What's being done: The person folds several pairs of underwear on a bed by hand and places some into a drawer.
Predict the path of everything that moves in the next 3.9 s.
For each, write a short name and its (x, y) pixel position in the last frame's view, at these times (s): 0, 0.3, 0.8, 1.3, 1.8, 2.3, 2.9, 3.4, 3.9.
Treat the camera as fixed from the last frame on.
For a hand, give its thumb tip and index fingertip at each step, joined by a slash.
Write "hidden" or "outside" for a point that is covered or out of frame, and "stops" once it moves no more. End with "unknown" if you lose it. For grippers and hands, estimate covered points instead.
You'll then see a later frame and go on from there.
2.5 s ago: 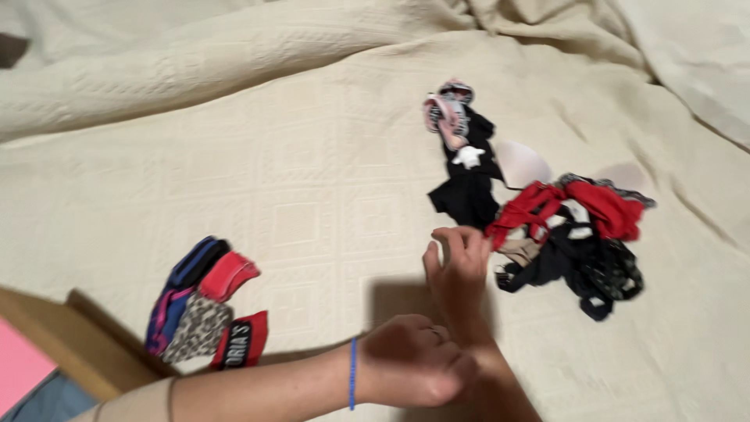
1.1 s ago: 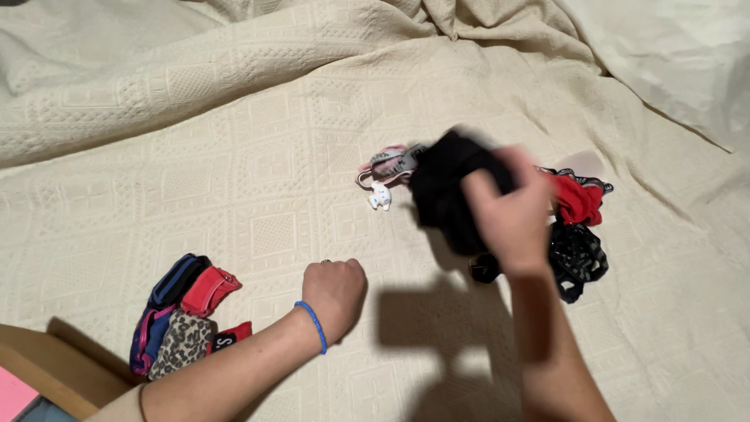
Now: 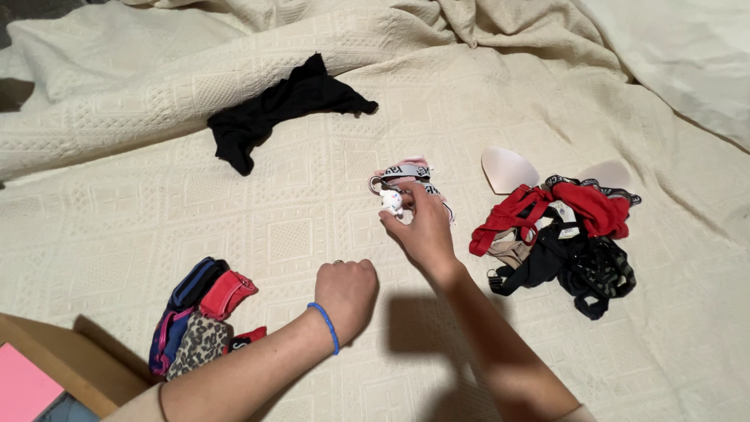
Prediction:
small crumpled white wad: (391, 203) (361, 198) (277, 137) stops
pink thong with black waistband: (410, 179) (410, 179) (400, 195) (425, 308) (424, 288) (437, 289) (433, 286) (454, 282) (461, 328)
left hand: (356, 299)/(357, 284) (361, 295)/(361, 283) (359, 295)/(361, 279) (391, 265)/(388, 255) (343, 203)/(346, 206) (374, 271)/(375, 242) (355, 263)/(346, 257) (364, 223)/(368, 205) (419, 283)/(418, 290)
right hand: (385, 216)/(399, 190) (350, 208)/(367, 182) (415, 236)/(422, 215) (456, 317)/(445, 314) (489, 309)/(488, 308) (458, 330)/(465, 302) (431, 333)/(436, 314) (431, 335)/(440, 328) (490, 302)/(466, 298)

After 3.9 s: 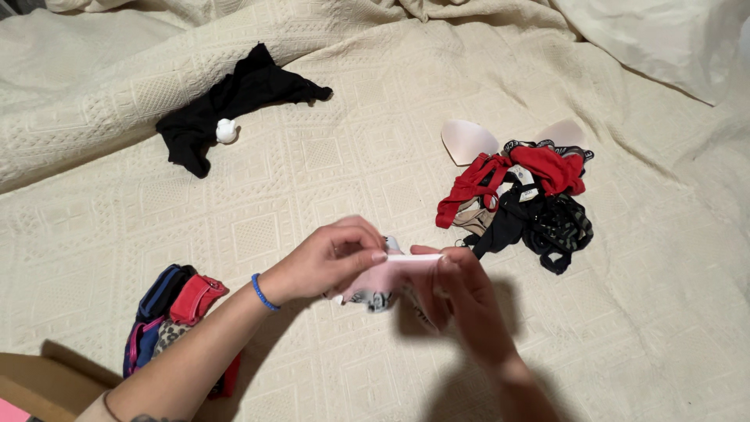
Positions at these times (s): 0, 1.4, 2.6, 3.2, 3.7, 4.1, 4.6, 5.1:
pink thong with black waistband: (389, 279) (402, 247) (408, 227) (416, 276) (344, 256) (350, 247) stops
left hand: (377, 256)/(379, 264) (323, 222)/(324, 201) (324, 220)/(289, 211) (274, 252)/(268, 237) (268, 254)/(259, 236) (353, 276)/(348, 255) (363, 325)/(351, 258) (363, 327)/(351, 260)
right hand: (446, 265)/(425, 265) (472, 270)/(499, 240) (515, 242)/(529, 243) (563, 252)/(575, 229) (423, 215)/(432, 195) (374, 299)/(383, 316) (390, 276)/(401, 291) (400, 233)/(408, 225)

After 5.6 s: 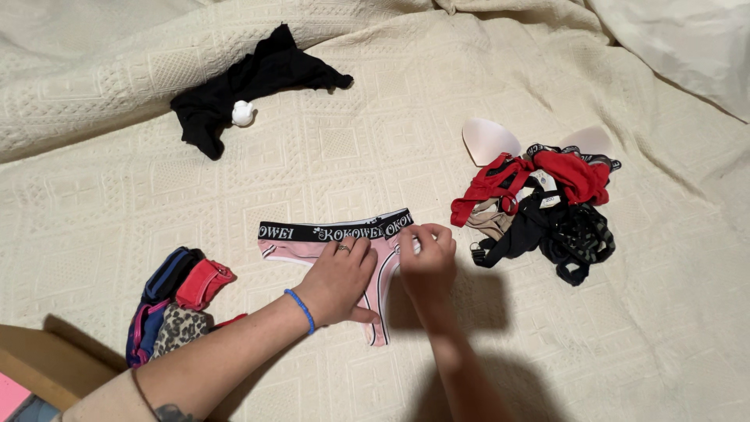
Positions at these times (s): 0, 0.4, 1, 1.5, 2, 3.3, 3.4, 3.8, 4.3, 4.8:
pink thong with black waistband: (366, 246) (350, 242) (334, 245) (337, 253) (339, 250) (335, 247) (335, 248) (347, 253) (342, 253) (353, 253)
left hand: (373, 324)/(364, 257) (378, 323)/(369, 252) (378, 322)/(364, 267) (310, 224)/(292, 219) (303, 225)/(299, 227) (293, 236)/(278, 234) (304, 233)/(287, 231) (335, 243)/(319, 249) (325, 247)/(291, 220) (351, 236)/(325, 228)
right hand: (406, 239)/(402, 232) (392, 240)/(410, 227) (361, 258)/(354, 238) (358, 265)/(355, 246) (359, 265)/(355, 244) (358, 267)/(355, 244) (356, 267)/(354, 244) (354, 269)/(353, 244) (354, 270)/(353, 245) (352, 272)/(354, 251)

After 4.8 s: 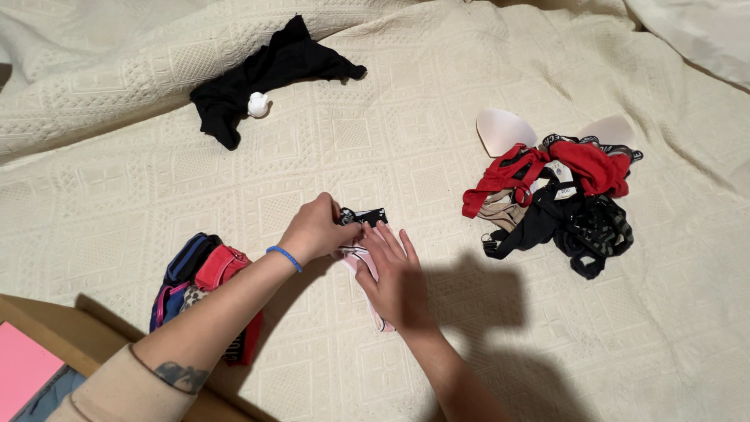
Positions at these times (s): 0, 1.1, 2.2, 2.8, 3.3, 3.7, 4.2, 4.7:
pink thong with black waistband: (361, 244) (374, 261) (372, 257) (371, 253) (375, 246) (372, 242) (369, 247) (370, 249)
left hand: (360, 227)/(335, 219) (365, 233)/(358, 214) (366, 240)/(366, 223) (364, 241)/(360, 222) (371, 247)/(370, 230) (371, 245)/(367, 226) (365, 244)/(361, 236) (366, 246)/(356, 241)
right hand: (360, 262)/(363, 241) (376, 240)/(394, 234) (370, 283)/(383, 273) (377, 298)/(372, 283) (377, 266)/(370, 257) (377, 253)/(372, 239) (372, 260)/(370, 249) (377, 258)/(371, 251)

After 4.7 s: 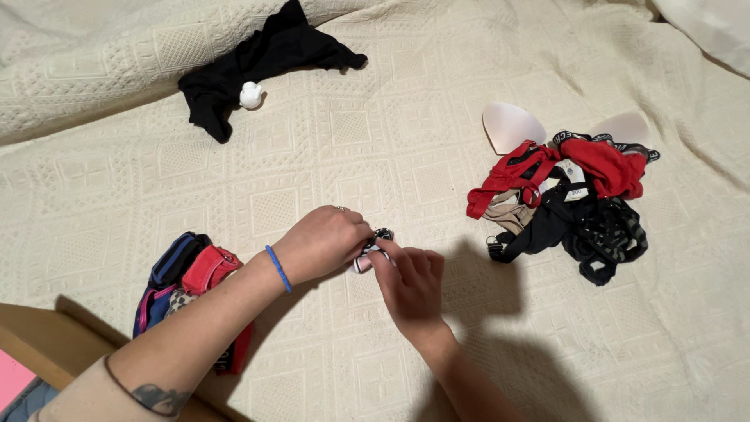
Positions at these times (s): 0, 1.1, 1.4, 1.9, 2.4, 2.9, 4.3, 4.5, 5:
pink thong with black waistband: (373, 252) (368, 256) (366, 253) (366, 252) (367, 248) (383, 248) (370, 267) (374, 266) (392, 273)
left hand: (368, 249)/(358, 243) (367, 248)/(364, 253) (361, 239)/(362, 243) (358, 244)/(357, 249) (353, 241)/(350, 245) (353, 257)/(356, 246) (371, 270)/(374, 265) (378, 265)/(385, 262) (394, 294)/(392, 262)
right hand: (379, 261)/(374, 255) (374, 251)/(381, 250) (368, 257)/(370, 238) (372, 264)/(365, 244) (364, 270)/(362, 250) (358, 286)/(372, 255) (378, 310)/(367, 287) (395, 318)/(378, 291) (402, 262)/(394, 255)

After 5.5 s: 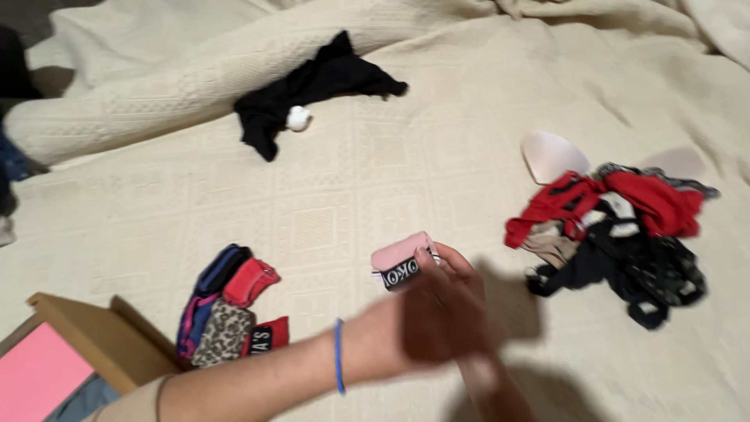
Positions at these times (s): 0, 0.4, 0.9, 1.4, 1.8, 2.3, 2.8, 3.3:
pink thong with black waistband: (402, 261) (246, 224) (226, 231) stops
folded red Victoria's underwear: (266, 338) (266, 338) (266, 338) (249, 355) (268, 243) (248, 260) stops
red strappy thong: (551, 205) (551, 205) (551, 205) (551, 205) (551, 205) (551, 205) (528, 180) (470, 237)
beige underwear: (548, 243) (548, 243) (548, 243) (548, 243) (548, 243) (548, 243) (513, 259) (467, 281)
left hand: (447, 351)/(463, 342) (463, 408)/(474, 403) (459, 401)/(465, 397) (453, 390)/(454, 387) (449, 393)/(446, 391) (421, 348)/(413, 347) (387, 255)/(359, 269) (427, 291)/(419, 214)
right hand: (417, 257)/(413, 250) (270, 212)/(289, 209) (280, 256)/(297, 248) (246, 370)/(273, 336) (283, 237)/(307, 215) (328, 254)/(347, 227) (511, 216)/(504, 182) (491, 255)/(490, 239)

